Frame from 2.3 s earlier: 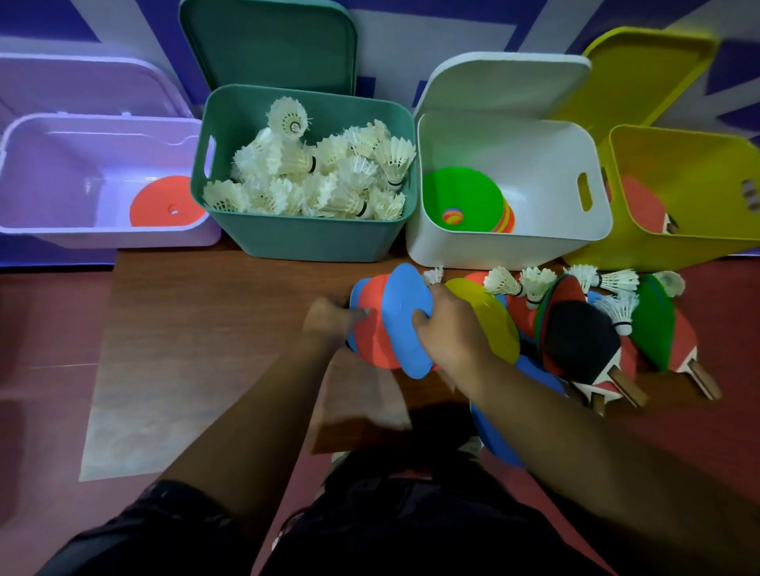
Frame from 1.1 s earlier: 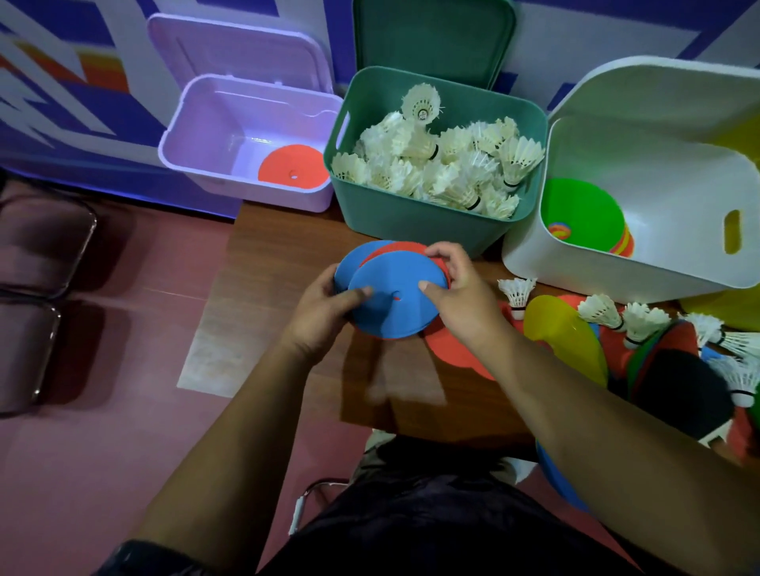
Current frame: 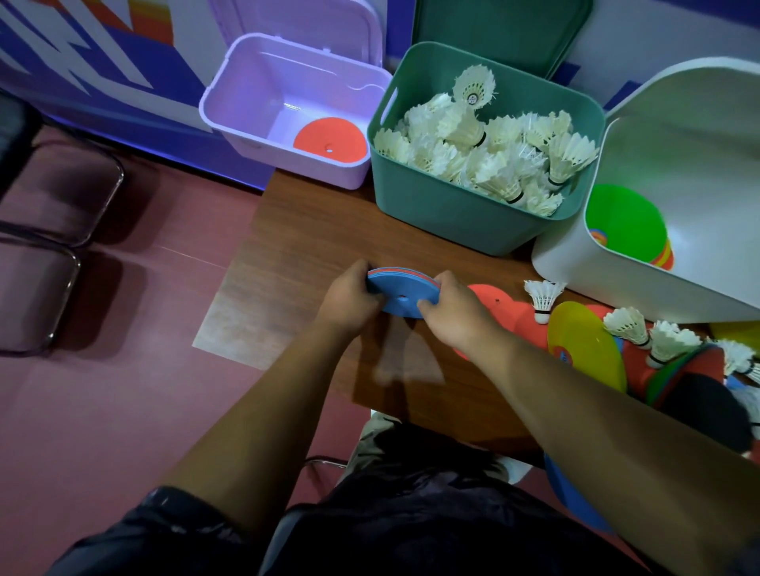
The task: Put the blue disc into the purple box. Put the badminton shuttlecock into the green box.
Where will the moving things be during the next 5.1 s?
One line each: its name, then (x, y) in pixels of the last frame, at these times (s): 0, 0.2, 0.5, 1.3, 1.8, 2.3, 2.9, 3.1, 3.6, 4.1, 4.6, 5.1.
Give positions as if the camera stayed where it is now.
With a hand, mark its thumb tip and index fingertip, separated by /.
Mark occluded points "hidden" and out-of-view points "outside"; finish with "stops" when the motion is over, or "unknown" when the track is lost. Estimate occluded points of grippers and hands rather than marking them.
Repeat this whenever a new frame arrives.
stack of flat blue and red discs: (403, 291) (399, 291) (370, 264) (320, 103) (324, 140) stops
white shuttlecock: (543, 298) (543, 298) (543, 298) hidden hidden hidden (536, 292) (543, 297) (543, 300) (649, 253) (514, 172) (438, 59)
white shuttlecock: (627, 325) (627, 325) (627, 325) (627, 325) (627, 325) (627, 325) (627, 327) (628, 330) (609, 316) (633, 296) (578, 225) (523, 163)
left hand: (379, 300)/(381, 282) (377, 289)/(365, 282) (331, 252)/(337, 247) (275, 98)/(284, 108) (330, 184)/(335, 189) (445, 266)/(455, 267) (537, 304)/(538, 289) (560, 311)/(547, 314) (560, 316)/(558, 318) (688, 278)/(685, 282) (535, 188)/(525, 191) (431, 68)/(435, 43)
right hand: (426, 300)/(432, 291) (418, 291)/(432, 287) (406, 250)/(407, 255) (382, 182)/(369, 180) (412, 185)/(398, 186) (521, 272)/(511, 271) (674, 352)/(667, 337) (679, 356)/(677, 334) (665, 348)/(652, 332) (721, 328)/(721, 330) (652, 252)/(650, 248) (558, 162)/(555, 160)

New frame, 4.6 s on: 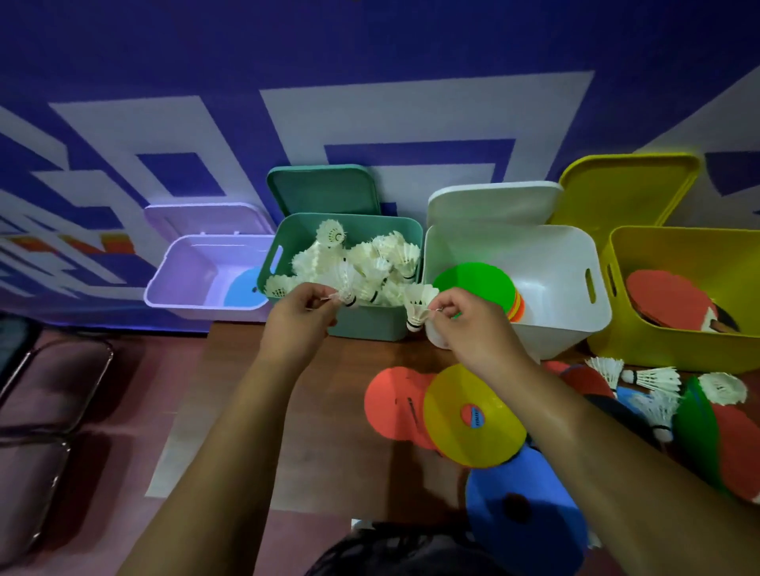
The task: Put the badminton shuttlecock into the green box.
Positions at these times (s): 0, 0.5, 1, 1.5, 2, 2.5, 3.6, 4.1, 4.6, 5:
white shuttlecock: (346, 285) (296, 225) stops
white shuttlecock: (418, 304) (363, 272) (363, 215) (353, 237) stops
white shuttlecock: (545, 366) (545, 366) (545, 366) (545, 366) (545, 366) (534, 373) (536, 362) (453, 346) (338, 320) (301, 300)
white shuttlecock: (658, 412) (658, 412) (658, 412) (658, 412) (658, 412) (658, 412) hidden (496, 365) (403, 291) (384, 280)
left hand: (339, 297)/(335, 300) (277, 238)/(280, 221) (269, 251)/(273, 242) (290, 257)/(297, 256) (443, 330)/(448, 334) (531, 382)/(532, 379) (531, 353)/(542, 352) (446, 335)/(444, 321) (318, 311)/(317, 303) (274, 285)/(275, 279)
right hand: (436, 315)/(430, 314) (358, 275)/(353, 275) (351, 216)/(347, 216) (368, 254)/(365, 248) (537, 324)/(533, 312) (667, 414)/(657, 404) (661, 409)/(661, 401) (511, 364)/(515, 363) (407, 295)/(410, 292) (374, 276)/(377, 257)

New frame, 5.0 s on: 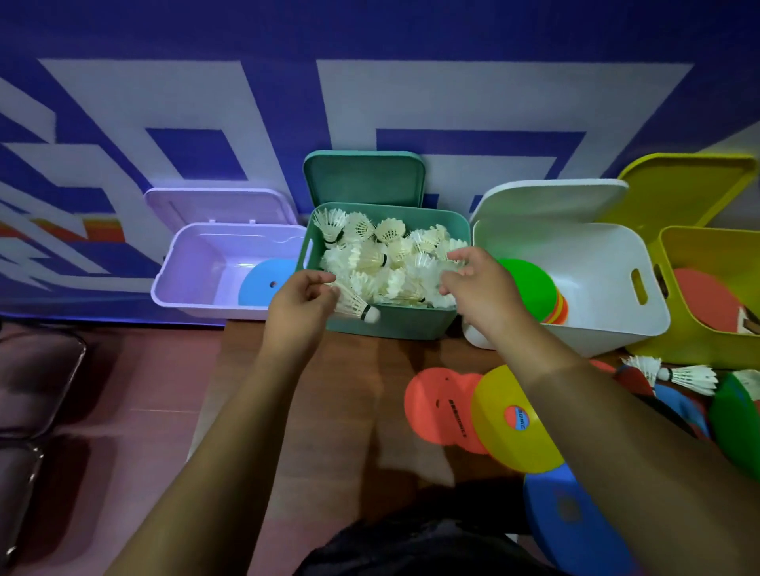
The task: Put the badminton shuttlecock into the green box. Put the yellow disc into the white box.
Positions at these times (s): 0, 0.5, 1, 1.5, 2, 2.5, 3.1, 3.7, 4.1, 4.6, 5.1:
white shuttlecock: (354, 303) (331, 237) (339, 253) (339, 253) (339, 253) (339, 253) hidden hidden hidden hidden hidden
white shuttlecock: (439, 280) (459, 275) stops
yellow cone disc: (517, 418) (517, 418) (517, 418) (517, 418) (522, 415) (547, 464) (552, 503) (616, 434) (649, 359) (554, 274) (538, 296)
blue cone disc: (572, 513) (572, 513) (572, 513) (572, 513) (572, 513) (572, 513) outside (593, 488) (632, 416) hidden hidden
left hand: (333, 289)/(332, 281) (326, 239)/(336, 229) (346, 288)/(355, 284) (473, 370)/(473, 367) (500, 420)/(497, 419) (531, 452)/(528, 448) (548, 504)/(526, 466) (627, 415)/(618, 397) (639, 338)/(659, 329) (511, 310)/(504, 302) (549, 354)/(547, 349)
right hand: (446, 280)/(445, 258) (435, 298)/(424, 293) (423, 307)/(412, 308) (543, 363)/(538, 364) (610, 445)/(608, 466) (607, 463)/(619, 486) (627, 534)/(640, 538) (700, 452)/(701, 475) outside/(739, 384) (625, 287)/(623, 289) (672, 312)/(659, 309)

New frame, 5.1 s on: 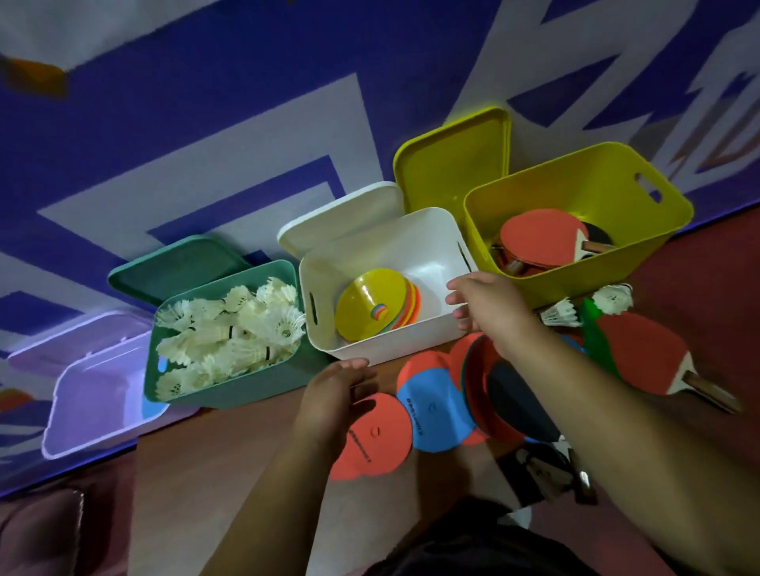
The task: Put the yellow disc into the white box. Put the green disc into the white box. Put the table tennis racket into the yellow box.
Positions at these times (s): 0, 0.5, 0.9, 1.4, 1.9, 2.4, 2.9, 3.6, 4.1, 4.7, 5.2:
green cone disc: (596, 336) (596, 336) (596, 336) (596, 328) (550, 338) (462, 335) (387, 288) (371, 304) stops
black-faced table tennis racket: (520, 399) (520, 399) (520, 399) (520, 399) (520, 399) (520, 399) (520, 399) (520, 399) (520, 399) (532, 393) (560, 373)
left hand: (366, 373)/(369, 366) (497, 351)/(500, 349) (521, 349)/(526, 338) (566, 355)/(564, 351) (566, 335)/(548, 337) (429, 354)/(442, 334) (331, 334)/(333, 326) (411, 375)/(417, 371) (519, 431)/(520, 448) (546, 443)/(553, 450) (600, 405)/(613, 438)
right hand: (460, 287)/(449, 289) (621, 332)/(603, 331) (660, 361)/(647, 359) (626, 367)/(617, 366) (581, 372)/(566, 364) (531, 338)/(536, 320) (426, 296)/(425, 311) (510, 331)/(495, 330) (610, 406)/(603, 405) (611, 444)/(609, 436) (644, 405)/(647, 403)

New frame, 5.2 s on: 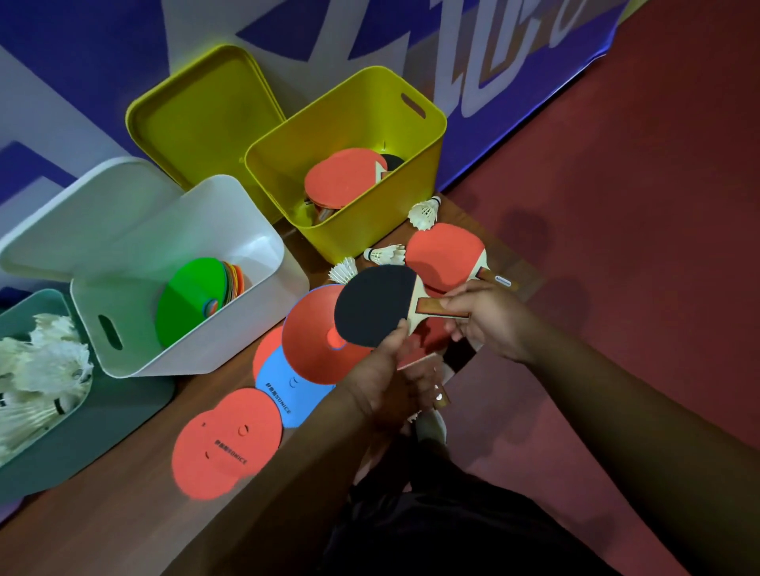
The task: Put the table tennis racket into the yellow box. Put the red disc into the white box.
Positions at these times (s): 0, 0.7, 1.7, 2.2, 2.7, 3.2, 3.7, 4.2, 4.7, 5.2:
black-faced table tennis racket: (376, 305) (401, 296) (404, 266) (368, 188) (348, 128) (341, 174) (367, 176) stops
red-faced table tennis racket: (445, 257) (445, 258) (467, 242) (444, 187) (452, 102) (417, 101) (328, 167) (336, 168) stops
left hand: (409, 321)/(433, 344) (400, 314)/(420, 320) (387, 299)/(390, 304) (297, 201)/(324, 220) (303, 125)/(327, 147) (315, 183)/(317, 193) (288, 222)/(292, 214) (299, 314)/(305, 308) (324, 377)/(318, 381) (316, 397)/(309, 399)
right hand: (443, 307)/(444, 304) (488, 298)/(502, 279) (510, 227)/(524, 245) (478, 111)/(504, 154) (525, 13)/(522, 53) (505, 17)/(495, 43) (379, 106)/(373, 118) (365, 179)/(358, 184) (386, 302)/(384, 308) (360, 325)/(361, 324)

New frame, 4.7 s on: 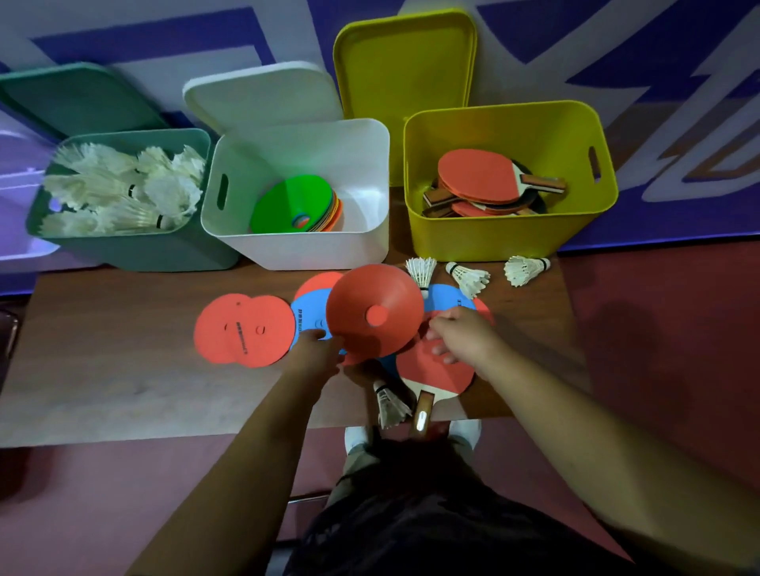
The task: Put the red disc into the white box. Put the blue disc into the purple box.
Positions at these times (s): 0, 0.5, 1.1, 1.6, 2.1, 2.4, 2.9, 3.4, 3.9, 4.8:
red cone disc: (375, 311) (373, 310) (312, 211) (289, 205) stops
pair of flat red discs: (243, 330) (243, 330) (243, 330) (243, 330) (243, 330) (242, 329) (246, 325) (307, 317) (385, 311) (383, 311)
flat blue disc paired with a red disc: (312, 310) (312, 310) (312, 310) (312, 310) (312, 310) (312, 310) (312, 310) (312, 310) (329, 324) (304, 327)
left hand: (343, 340)/(337, 338) (326, 351)/(320, 348) (212, 304)/(242, 319) (202, 324)/(226, 335) (193, 340)/(202, 341) (219, 334)/(214, 342) (227, 326)/(226, 324) (282, 319)/(292, 316) (303, 318)/(298, 310) (291, 321)/(289, 312)
right hand: (435, 320)/(430, 324) (400, 323)/(401, 322) (314, 245)/(314, 251) (292, 229)/(279, 224) (320, 320)/(320, 323) (321, 336)/(328, 336) (333, 338)/(344, 342) (320, 310)/(330, 301) (393, 306)/(398, 295) (395, 306)/(398, 291)

